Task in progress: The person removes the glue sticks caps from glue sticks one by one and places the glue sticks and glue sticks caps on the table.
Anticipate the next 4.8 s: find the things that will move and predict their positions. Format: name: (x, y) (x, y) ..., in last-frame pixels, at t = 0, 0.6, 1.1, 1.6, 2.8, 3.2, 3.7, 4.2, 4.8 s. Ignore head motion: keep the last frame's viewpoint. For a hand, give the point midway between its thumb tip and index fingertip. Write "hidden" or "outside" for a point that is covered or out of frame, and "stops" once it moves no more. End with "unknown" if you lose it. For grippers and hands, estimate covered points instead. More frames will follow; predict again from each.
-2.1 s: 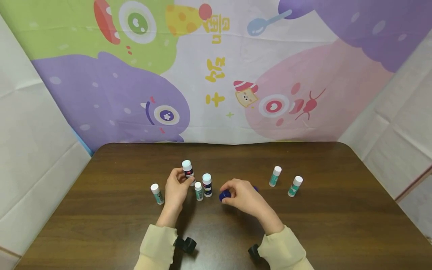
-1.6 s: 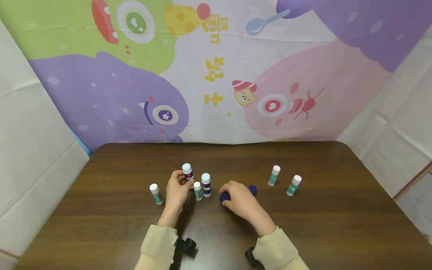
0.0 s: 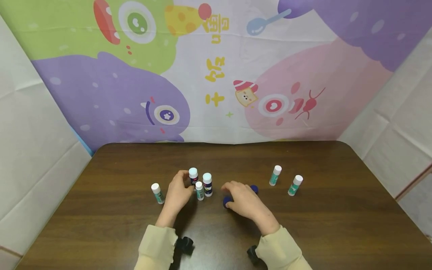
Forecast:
green glue stick: (159, 195) (159, 195) (159, 195) (159, 195) (160, 194) (166, 187) (181, 183) (194, 182) (209, 175)
white cap: (155, 187) (155, 187) (155, 187) (155, 187) (158, 188) (170, 179) (192, 179) (206, 180) (222, 174)
left hand: (190, 178) (180, 168) (156, 169) (152, 183) (163, 191) (169, 185) (183, 180) (195, 179) (208, 174)
right hand: (221, 193) (215, 186) (210, 175) (204, 175) (183, 183) (186, 181) (192, 178) (203, 178) (217, 172)

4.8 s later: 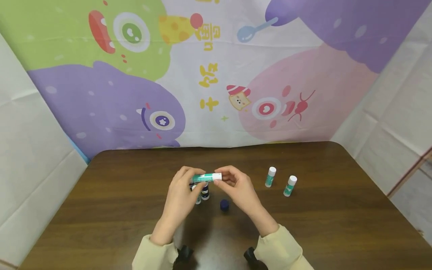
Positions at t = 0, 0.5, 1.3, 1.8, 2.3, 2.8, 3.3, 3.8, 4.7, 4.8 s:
green glue stick: (205, 178) (209, 179) (209, 180) (209, 180) (209, 180) (209, 179) (209, 179) (207, 176) (196, 168) (195, 168)
white cap: (217, 176) (221, 177) (222, 178) (222, 178) (222, 178) (222, 178) (224, 177) stops
left hand: (204, 177) (207, 177) (207, 178) (207, 178) (207, 178) (208, 178) (207, 178) (205, 176) (195, 168) (194, 168)
right hand: (213, 174) (216, 175) (217, 176) (217, 176) (218, 176) (218, 176) (220, 175) stops

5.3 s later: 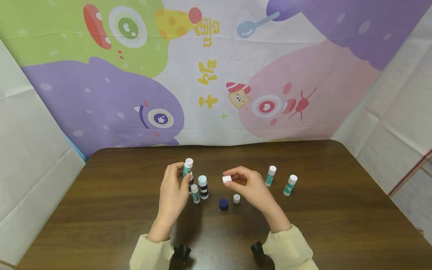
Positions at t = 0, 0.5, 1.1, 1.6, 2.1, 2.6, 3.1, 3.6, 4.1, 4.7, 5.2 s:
green glue stick: (187, 170) (185, 173) (181, 178) (183, 188) (181, 192) stops
white cap: (227, 179) (229, 181) (231, 187) (234, 201) (235, 208) (235, 209) stops
left hand: (187, 168) (185, 171) (180, 175) (182, 186) (180, 189) (178, 191) (179, 189) (180, 189) (180, 189) (180, 185) (182, 182)
right hand: (222, 176) (224, 178) (227, 184) (229, 198) (230, 205) (232, 207) (232, 206) (232, 207) (232, 207) (237, 194) (248, 183)

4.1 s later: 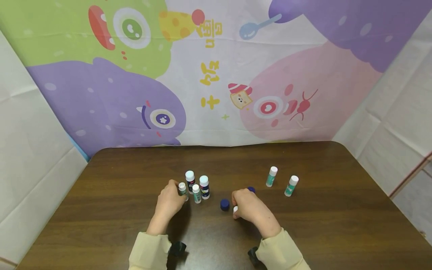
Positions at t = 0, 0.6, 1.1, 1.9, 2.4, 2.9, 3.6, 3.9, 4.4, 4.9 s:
green glue stick: (290, 187) (290, 187) (290, 187) (290, 187) (290, 187) (288, 189) (259, 188) (246, 191) (233, 187) (223, 179)
white cap: (294, 180) (294, 180) (294, 180) (294, 180) (294, 180) (293, 180) (269, 179) (256, 183) (246, 183) (238, 178)
left hand: (182, 189) (182, 185) (184, 182) (208, 183) (227, 193) (240, 205) (244, 193) (243, 188) (231, 185) (221, 177)
right hand: (233, 207) (238, 194) (249, 183) (277, 170) (282, 174) (283, 175) (260, 175) (250, 175) (242, 178) (232, 175)

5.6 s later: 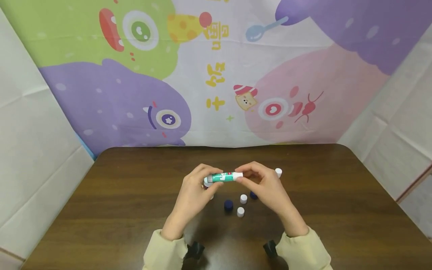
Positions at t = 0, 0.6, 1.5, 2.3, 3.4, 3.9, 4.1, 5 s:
green glue stick: (222, 178) (221, 178) (220, 177) (216, 172) (183, 154) (177, 158) (176, 160) (179, 177)
white cap: (238, 176) (238, 177) (240, 177) (241, 175) (245, 174) (246, 177) (249, 179) (254, 207)
left hand: (220, 176) (219, 176) (218, 175) (213, 171) (182, 155) (176, 156) (176, 158) (178, 173)
right hand: (234, 173) (233, 175) (234, 175) (236, 174) (240, 172) (241, 174) (244, 176) (248, 203)

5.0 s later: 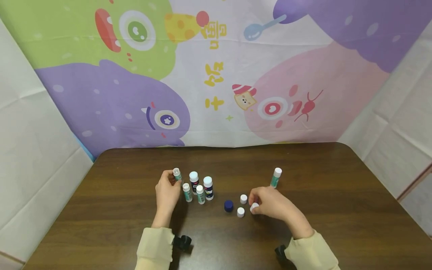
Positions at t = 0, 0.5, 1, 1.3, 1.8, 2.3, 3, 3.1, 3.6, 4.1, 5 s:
green glue stick with white cap: (276, 178) (276, 178) (276, 178) (276, 178) (276, 178) (276, 178) (276, 178) (276, 178) (276, 178) (276, 180) (255, 186)
left hand: (177, 174) (179, 177) (180, 178) (180, 179) (181, 180) (177, 181) (182, 166) (187, 165) (211, 169) (228, 178) (233, 177)
right hand: (247, 203) (249, 207) (249, 207) (249, 207) (249, 207) (252, 202) (261, 171) (262, 169) (267, 168) (270, 171) (251, 173)

